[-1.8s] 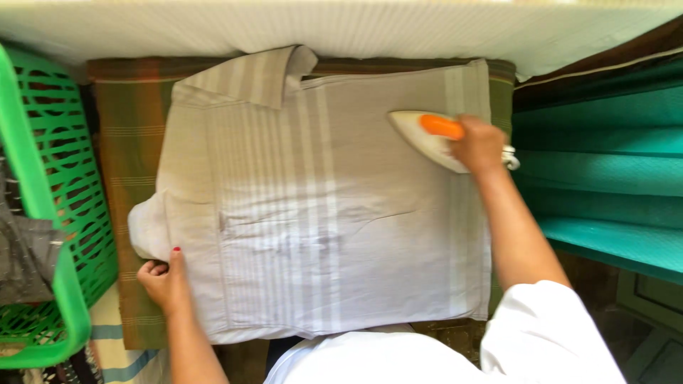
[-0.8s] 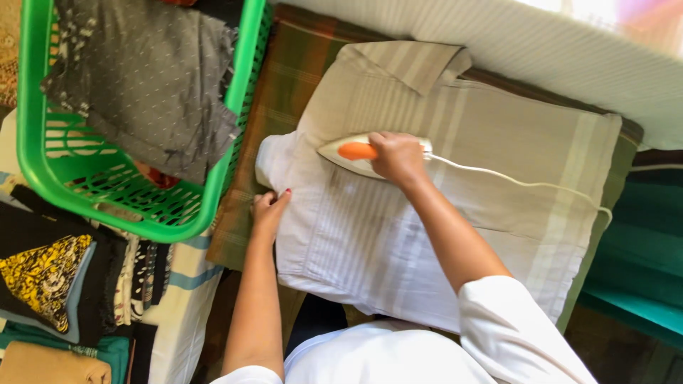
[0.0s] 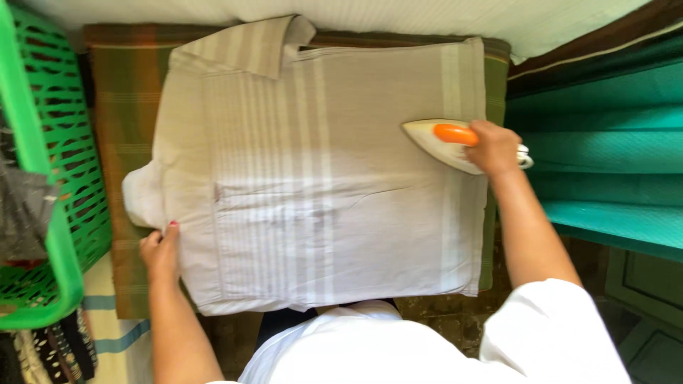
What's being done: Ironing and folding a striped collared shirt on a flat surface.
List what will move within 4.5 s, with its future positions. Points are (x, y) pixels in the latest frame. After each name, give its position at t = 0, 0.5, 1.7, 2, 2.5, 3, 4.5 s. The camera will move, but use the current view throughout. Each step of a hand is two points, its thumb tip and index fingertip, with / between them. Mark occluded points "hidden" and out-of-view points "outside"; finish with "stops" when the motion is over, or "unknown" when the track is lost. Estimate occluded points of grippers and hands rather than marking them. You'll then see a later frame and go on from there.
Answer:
white iron with orange handle: (461, 144) (418, 162) (270, 193) (290, 191) (450, 186) (431, 200) (336, 237)
left hand: (175, 225)/(171, 233) (171, 229)/(164, 232) (177, 222)/(177, 230) (186, 226)/(180, 228) (186, 224)/(178, 227) (187, 229)/(174, 229) (189, 293)/(185, 307)
right hand: (473, 147)/(471, 130) (428, 170)/(424, 161) (282, 196)/(270, 186) (299, 196)/(293, 187) (460, 190)/(463, 183) (443, 205)/(442, 195) (342, 235)/(339, 231)

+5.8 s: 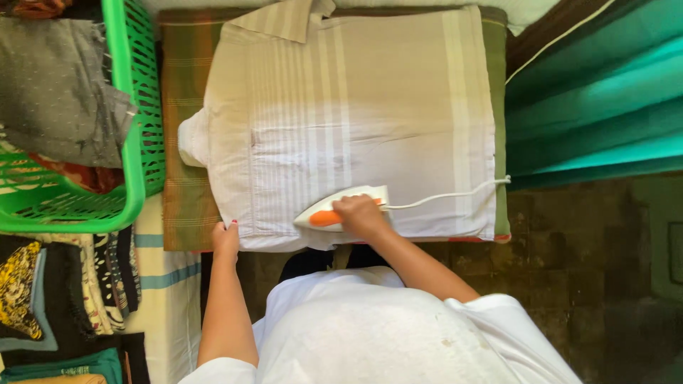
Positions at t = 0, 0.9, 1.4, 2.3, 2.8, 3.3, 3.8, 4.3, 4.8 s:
white iron with orange handle: (341, 211) (407, 215) (411, 203) (409, 189) (394, 178) (324, 164) (496, 151) (345, 131) (485, 80)
left hand: (237, 223)/(235, 225) (234, 219)/(233, 224) (231, 228)/(233, 228) (222, 202)/(218, 204) (221, 199)/(223, 205) (224, 197)/(222, 205) (222, 193)/(205, 192) (262, 119)/(244, 105) (260, 119)/(244, 102)
right hand: (347, 217)/(335, 209) (415, 221)/(404, 211) (419, 206)/(417, 199) (420, 195)/(419, 186) (403, 188)/(401, 177) (326, 170)/(320, 163) (509, 151)/(510, 146) (345, 135)/(342, 126) (495, 82)/(504, 74)

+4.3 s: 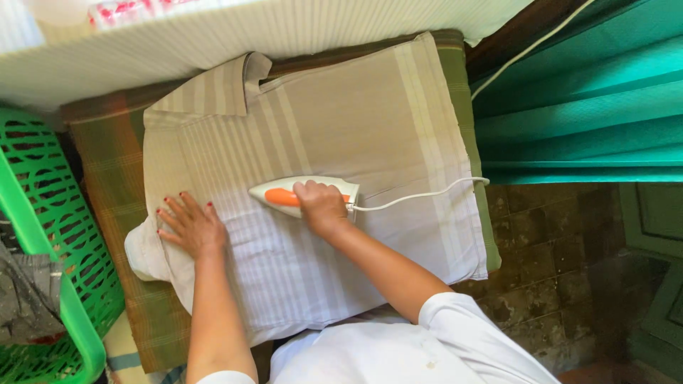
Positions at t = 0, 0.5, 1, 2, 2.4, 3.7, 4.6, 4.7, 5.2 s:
white iron with orange handle: (305, 197) (439, 106) (400, 73) (170, 155) (333, 102) (178, 199) (160, 172) (183, 182) (174, 249)
left hand: (208, 206)/(183, 195) (207, 206)/(182, 193) (206, 213)/(184, 199) (179, 277)/(168, 289) (187, 279)/(186, 290) (174, 280)/(185, 288) (173, 281)/(182, 291) (164, 280)/(166, 286) (137, 261)/(144, 260)
right hand: (307, 201)/(302, 194) (449, 107)/(456, 99) (408, 64)/(410, 60) (181, 153)/(164, 144) (348, 100)/(338, 86) (190, 199)/(178, 190) (168, 168)/(159, 158) (191, 181)/(186, 169) (161, 254)/(185, 235)

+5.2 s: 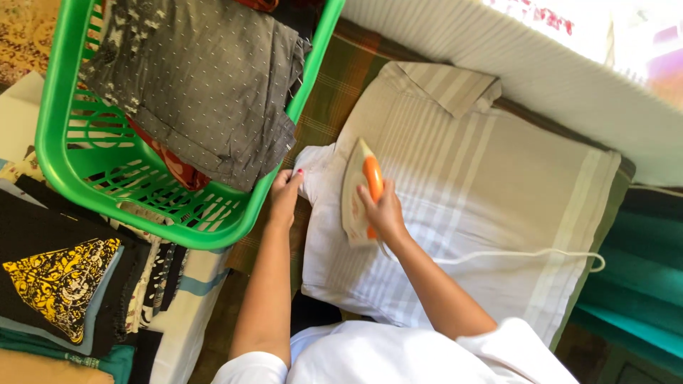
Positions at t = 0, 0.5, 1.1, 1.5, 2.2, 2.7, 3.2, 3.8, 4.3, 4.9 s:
white iron with orange handle: (364, 193) (342, 217) (346, 189) (361, 202) (461, 194) (588, 233) (570, 237) (428, 242) (599, 306) (471, 271)
left hand: (301, 173)/(302, 175) (296, 173)/(296, 177) (298, 174)/(297, 178) (304, 174)/(294, 169) (360, 197)/(353, 172) (361, 200)/(356, 173) (326, 223)/(313, 207) (311, 226)/(301, 228) (308, 226)/(298, 229) (307, 230)/(304, 233)
right hand: (358, 190)/(376, 188) (331, 222)/(346, 220) (333, 187)/(354, 182) (346, 205)/(365, 200) (460, 199)/(473, 182) (592, 234)/(612, 226) (575, 242)/(582, 237) (428, 250)/(428, 239) (611, 316)/(622, 312) (472, 282)/(475, 268)

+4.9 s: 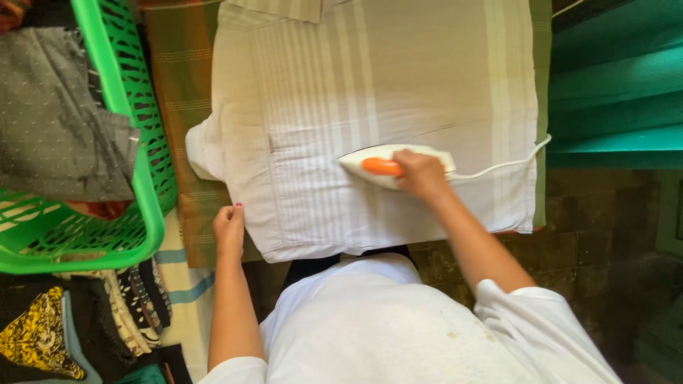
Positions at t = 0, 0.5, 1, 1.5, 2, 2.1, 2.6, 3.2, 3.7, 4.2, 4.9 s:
white iron with orange handle: (395, 167) (381, 191) (550, 189) (370, 219) (490, 218) (522, 215) (469, 192) (533, 101) (523, 20) (516, 13) (505, 14)
left hand: (240, 208)/(242, 212) (251, 213)/(247, 218) (250, 216)/(247, 219) (244, 215)/(240, 218) (242, 215)/(237, 227) (244, 215)/(238, 228) (244, 216)/(239, 231) (238, 214)/(234, 224) (240, 218)/(237, 226) (241, 223)/(240, 232) (242, 223)/(242, 234)
right hand: (403, 177)/(396, 162) (388, 194)/(383, 183) (565, 186)/(566, 179) (374, 224)/(361, 219) (501, 220)/(493, 217) (533, 218)/(529, 214) (478, 197)/(474, 191) (545, 107)/(549, 97) (515, 20)/(526, 14) (513, 2)/outside (503, 17)/outside

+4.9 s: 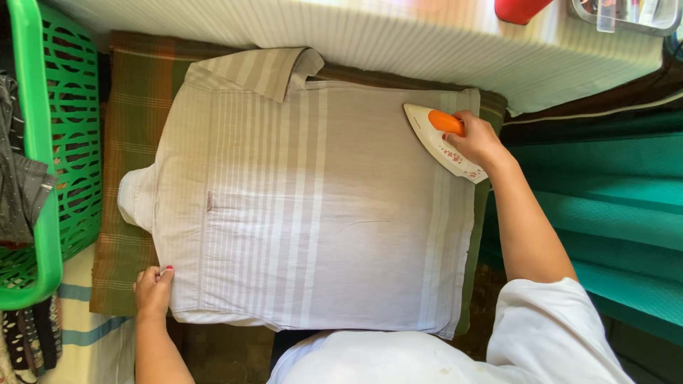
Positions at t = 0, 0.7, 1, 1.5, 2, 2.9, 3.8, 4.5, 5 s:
white iron with orange handle: (448, 138) (467, 127) (456, 128) stops
beige striped collared shirt: (313, 203) (313, 203) (313, 203) (306, 189) (319, 199) (308, 170) (317, 169) (314, 171) (316, 158)
left hand: (169, 270)/(167, 280) (168, 271)/(161, 276) (153, 316)/(144, 313) (220, 331)/(212, 321) (199, 372)/(204, 357) (147, 197)/(146, 191) (152, 247)/(141, 234) (147, 246)/(147, 249) (144, 248)/(145, 245)
right hand: (448, 137)/(454, 121) (459, 153)/(482, 128) (473, 184)/(491, 170) (443, 290)/(455, 295) (454, 321)/(458, 322) (466, 204)/(467, 206) (459, 210)/(458, 203) (464, 258)/(470, 260) (456, 247)/(464, 246)

